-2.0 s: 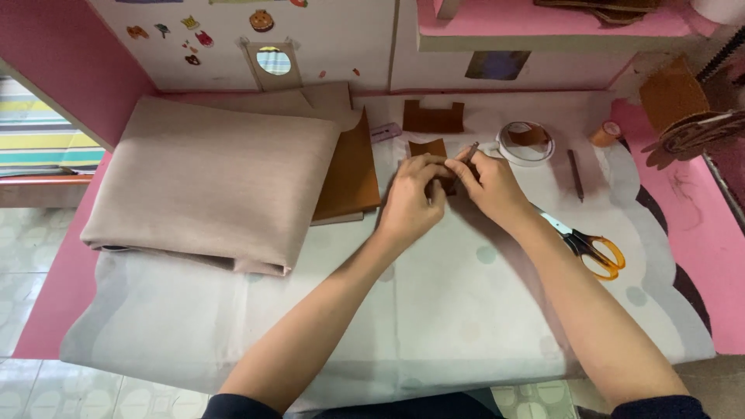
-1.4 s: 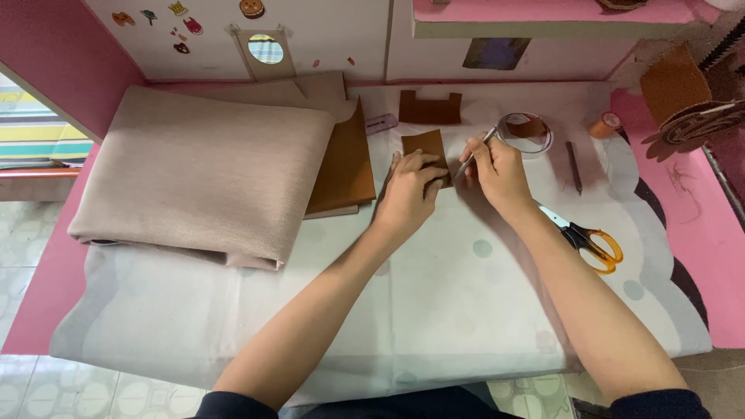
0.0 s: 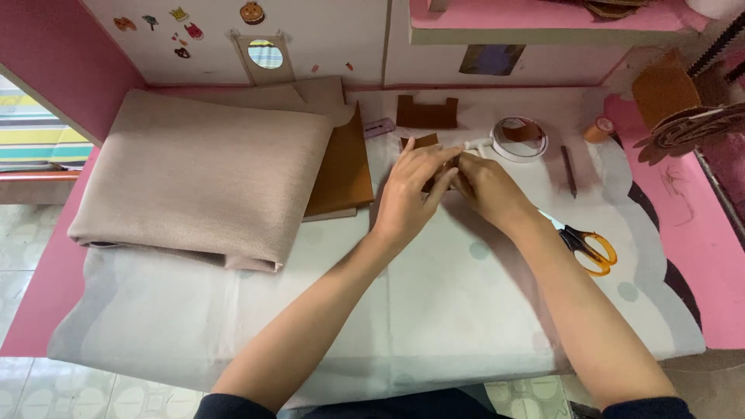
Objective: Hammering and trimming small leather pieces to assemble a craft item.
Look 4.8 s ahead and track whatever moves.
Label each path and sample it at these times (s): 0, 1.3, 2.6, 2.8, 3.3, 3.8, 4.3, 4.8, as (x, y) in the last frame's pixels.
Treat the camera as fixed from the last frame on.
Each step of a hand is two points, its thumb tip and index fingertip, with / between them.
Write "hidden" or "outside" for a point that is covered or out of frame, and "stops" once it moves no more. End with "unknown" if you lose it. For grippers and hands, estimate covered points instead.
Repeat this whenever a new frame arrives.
small white mallet: (480, 149) (495, 175) (499, 145) (531, 157) (644, 203) (499, 109) (465, 126) (465, 126)
left hand: (455, 170)/(459, 146) (452, 184)/(455, 177) (455, 186)/(452, 176) (455, 187)/(451, 178) (455, 184)/(453, 177) (451, 180)/(450, 173) (446, 184)/(449, 176) (426, 174)/(412, 141)
right hand: (455, 173)/(460, 181) (517, 219)/(522, 222) (526, 218)/(519, 218) (496, 237)/(502, 239) (578, 222)/(552, 211) (499, 137)/(495, 161) (438, 172)/(442, 158) (435, 180)/(449, 195)

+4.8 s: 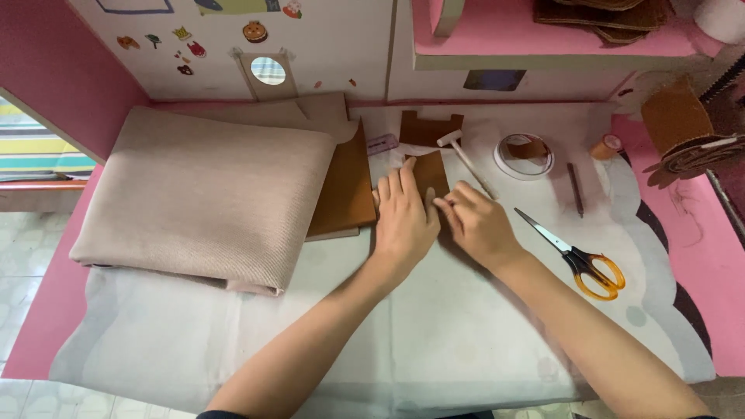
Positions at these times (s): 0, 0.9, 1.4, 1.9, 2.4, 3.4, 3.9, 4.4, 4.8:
rectangular brown leather piece: (431, 177) (436, 174) (444, 169) (453, 173) (458, 174) (455, 181) (455, 184) (456, 183) (457, 175)
slim metal punch: hidden (480, 181) (515, 163) (501, 172) (503, 173) (499, 178) (496, 184) stops
left hand: (428, 195)/(414, 162) (429, 195)/(396, 155) (432, 190)/(429, 176) (441, 192)/(433, 177) (437, 184)/(444, 188) (436, 181)/(448, 194) (437, 181)/(451, 192) (435, 182)/(449, 192) (432, 169)/(444, 187)
right hand: (437, 201)/(451, 216) (457, 181)/(458, 201) (502, 161)/(484, 166) (474, 174)/(473, 182) (473, 176)/(480, 191) (472, 183)/(476, 198) (468, 187)/(472, 200) stops

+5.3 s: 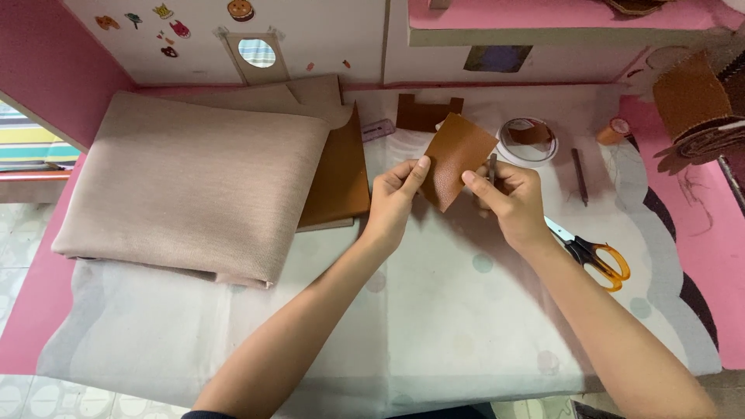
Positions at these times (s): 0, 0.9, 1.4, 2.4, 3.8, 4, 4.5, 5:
rectangular brown leather piece: (456, 161) (421, 166) (421, 168) (415, 153) (414, 139) stops
slim metal punch: (492, 170) (522, 139) (526, 125) (510, 75) (487, 102) (485, 100) (492, 95) (492, 95)
small white mallet: (466, 152) (466, 152) (466, 152) (466, 152) (466, 152) (466, 152) (494, 127) (570, 101)
left hand: (424, 156)/(438, 170) (433, 155)/(391, 157) (424, 178)/(439, 160) (420, 179)/(423, 158) (415, 168)/(424, 157) (410, 170)/(421, 160) (417, 170)/(414, 142) (416, 168)/(410, 141)
right hand: (465, 173)/(472, 190) (529, 158)/(517, 142) (530, 145)/(532, 137) (503, 85)/(501, 82) (500, 100)/(499, 102) (500, 99)/(505, 93) (506, 155)/(514, 158) (573, 126)/(577, 139)

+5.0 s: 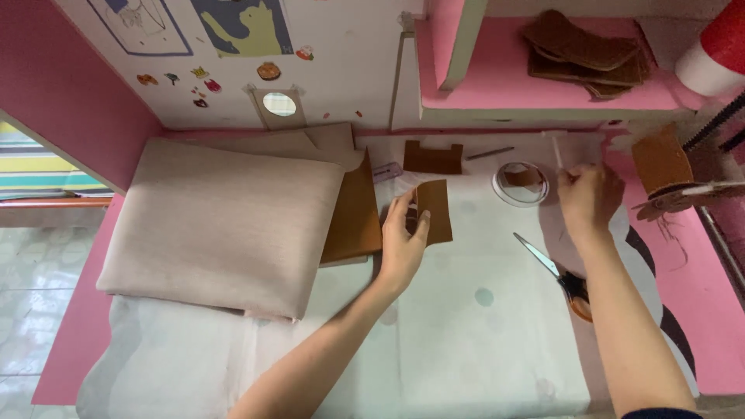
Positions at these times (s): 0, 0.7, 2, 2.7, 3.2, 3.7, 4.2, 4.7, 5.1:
small white mallet: (558, 155) (556, 182) stops
orange thread spool: (597, 176) (597, 176) (482, 211) (447, 215) (444, 212) (437, 210) (426, 198) (395, 185) (377, 195)
left hand: (425, 213)/(419, 188) (418, 217)/(420, 182) (451, 228)/(452, 194) (452, 231)/(446, 196) (452, 226)/(443, 194) (443, 218)/(438, 194) (430, 207)/(429, 182) (385, 185)/(408, 169) (371, 196)/(389, 181)
right hand: (562, 170)/(565, 182) (605, 209)/(608, 219) (479, 224)/(490, 204) (467, 218)/(457, 209) (486, 202)/(476, 195) (534, 182)/(528, 168) (477, 216)/(467, 213) (525, 235)/(519, 232) (582, 249)/(575, 250)

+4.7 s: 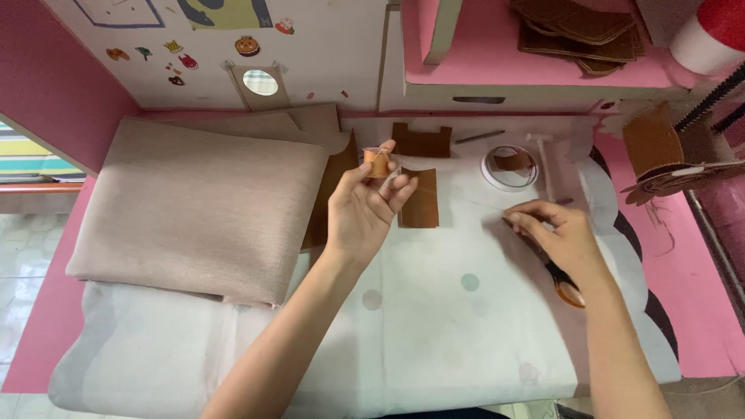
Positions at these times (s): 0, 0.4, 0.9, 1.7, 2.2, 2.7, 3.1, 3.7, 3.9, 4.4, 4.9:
orange thread spool: (376, 163) (355, 172) (356, 196) (320, 200) (322, 198) (369, 218) (372, 220) stops
left hand: (366, 164)/(391, 147) (350, 174)/(370, 159) (350, 203)/(372, 175) (326, 212)/(302, 170) (333, 209)/(307, 173) (377, 234)/(360, 192) (378, 234)/(365, 193) (378, 231)/(367, 193) (380, 232)/(369, 195) stops
right hand: (512, 218)/(506, 215) (569, 232)/(562, 233) (535, 228)/(529, 225) (467, 295)/(467, 293) (730, 245)/(728, 244) (589, 198)/(585, 193) (597, 148)/(605, 152) (595, 134)/(628, 121) (569, 161)/(565, 150) (585, 149)/(581, 152) (615, 182)/(617, 176)

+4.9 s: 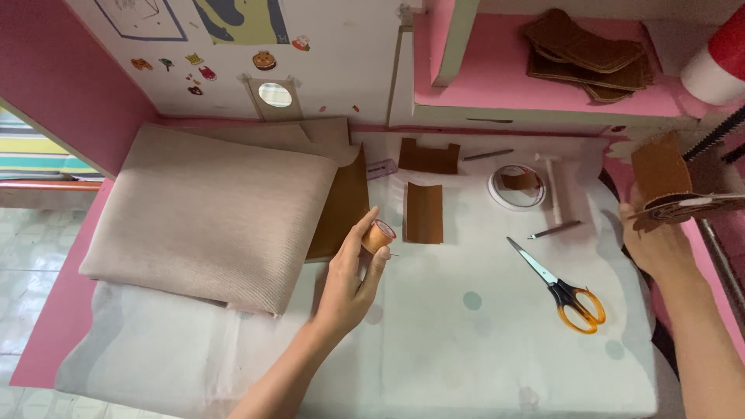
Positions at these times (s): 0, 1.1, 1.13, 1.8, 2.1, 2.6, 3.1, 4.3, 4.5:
orange thread spool: (378, 236) (380, 238) (380, 239) (379, 236) (380, 237) (381, 239) (380, 240) (389, 274) (388, 268)
left hand: (384, 250)/(377, 213) (386, 253)/(380, 216) (386, 253)/(380, 216) (384, 250)/(377, 214) (387, 251)/(380, 216) (385, 249)/(381, 219) (385, 251)/(379, 217) (394, 256)/(392, 247) (390, 254)/(390, 255)
right hand: (624, 206)/(626, 200) (618, 197)/(633, 189) (614, 192)/(633, 183) (615, 157)/(632, 150) (602, 166)/(606, 176) (543, 211)/(550, 171) (393, 262)/(397, 268) (403, 251)/(401, 252) (401, 257)/(399, 255)

